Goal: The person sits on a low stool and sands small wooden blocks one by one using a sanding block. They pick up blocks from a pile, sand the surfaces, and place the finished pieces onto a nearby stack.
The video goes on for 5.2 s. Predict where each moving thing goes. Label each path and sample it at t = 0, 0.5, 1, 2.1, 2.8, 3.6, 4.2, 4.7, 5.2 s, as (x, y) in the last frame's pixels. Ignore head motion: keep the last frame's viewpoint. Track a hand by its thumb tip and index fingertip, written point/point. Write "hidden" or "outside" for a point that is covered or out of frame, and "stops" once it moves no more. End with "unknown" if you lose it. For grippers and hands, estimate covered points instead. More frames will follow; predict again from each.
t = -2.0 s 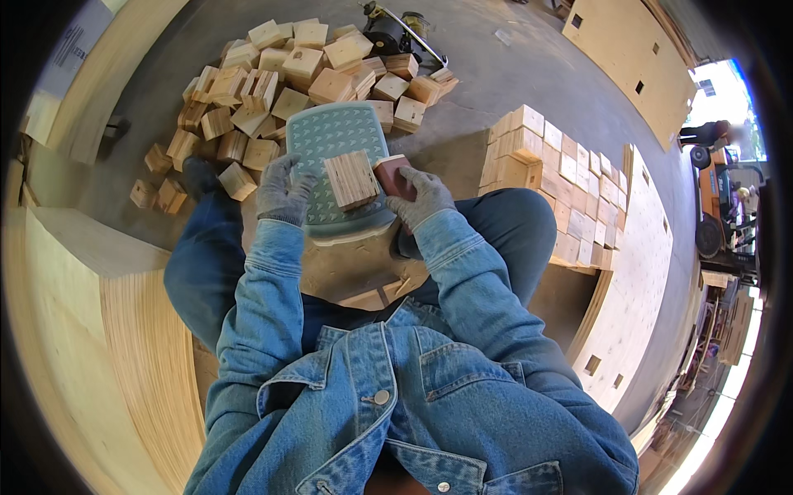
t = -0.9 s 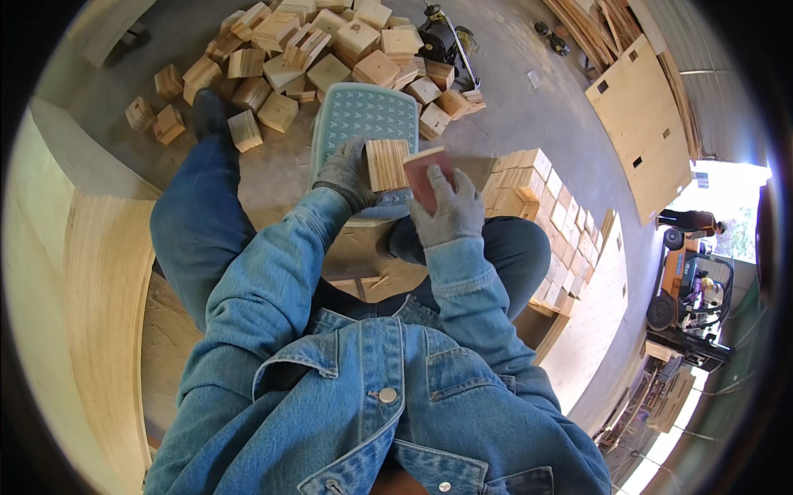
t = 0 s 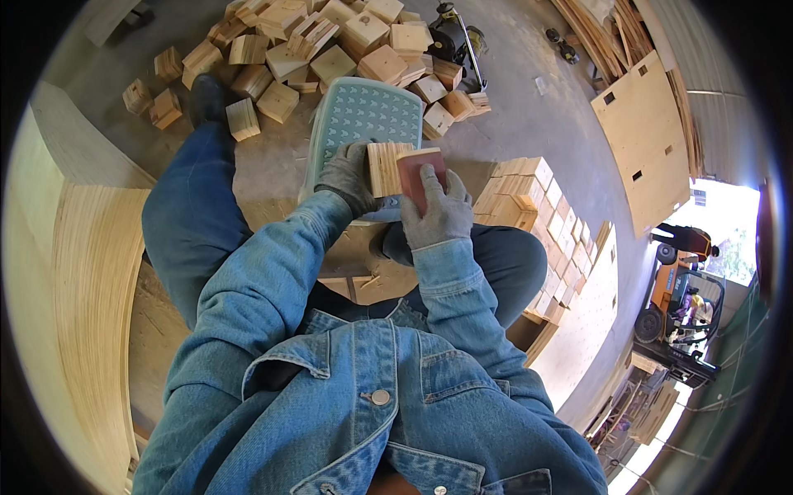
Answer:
reddish sanding block: (423, 178) (429, 192) (420, 159) (405, 151) (396, 147) (405, 109) (410, 184) (413, 182) (427, 116)
right hand: (407, 201)/(428, 169) (412, 214)/(434, 182) (404, 182)/(424, 150) (393, 173)/(411, 140) (384, 170)/(399, 135) (394, 129)/(410, 104) (397, 205)/(415, 170) (399, 205)/(417, 168) (412, 139)/(431, 111)

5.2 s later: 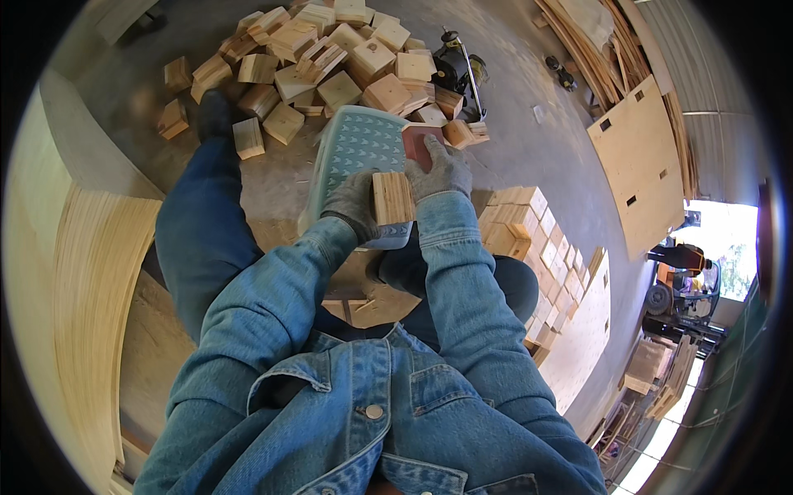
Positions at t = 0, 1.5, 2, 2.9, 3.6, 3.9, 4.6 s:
layered wooden block: (393, 198) (386, 199) (392, 195) (385, 195) (388, 215) (381, 215) (373, 192)
reddish sanding block: (424, 147) (404, 139) (404, 223) (435, 210) (421, 205) (414, 213) (425, 208)
left hand: (385, 219)/(375, 178) (384, 217)/(375, 175) (386, 221)/(377, 177) (383, 229)/(366, 158) (367, 239)/(372, 195) (365, 234)/(352, 180) (378, 226)/(366, 171)
right hand: (408, 169)/(428, 142) (389, 162)/(407, 133) (393, 246)/(410, 211) (427, 210)/(449, 196) (414, 212)/(434, 198) (408, 221)/(427, 202) (416, 215)/(440, 194)

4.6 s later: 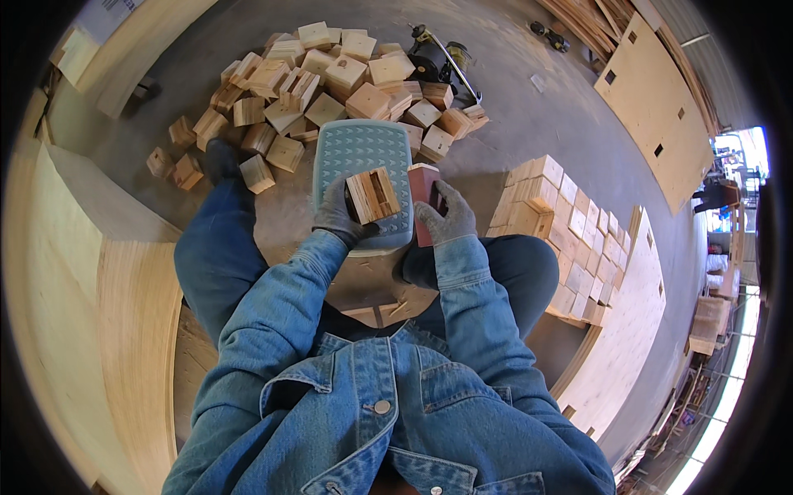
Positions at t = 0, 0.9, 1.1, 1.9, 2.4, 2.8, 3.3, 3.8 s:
reddish sanding block: (425, 200) (374, 157) (383, 218) (385, 220) (363, 153) (388, 228) (364, 171) (375, 192)
left hand: (384, 227)/(362, 177) (384, 208)/(371, 178) (387, 217)/(365, 178) (386, 216)/(369, 178) (384, 214)/(364, 178) (389, 218)/(368, 179) (384, 208)/(371, 177) (390, 216)/(371, 178)
right hand: (416, 208)/(438, 184) (365, 184)/(374, 149) (380, 244)/(386, 206) (381, 245)/(386, 209) (357, 183)/(365, 147) (385, 256)/(389, 218) (359, 201)/(367, 163) (372, 221)/(377, 183)

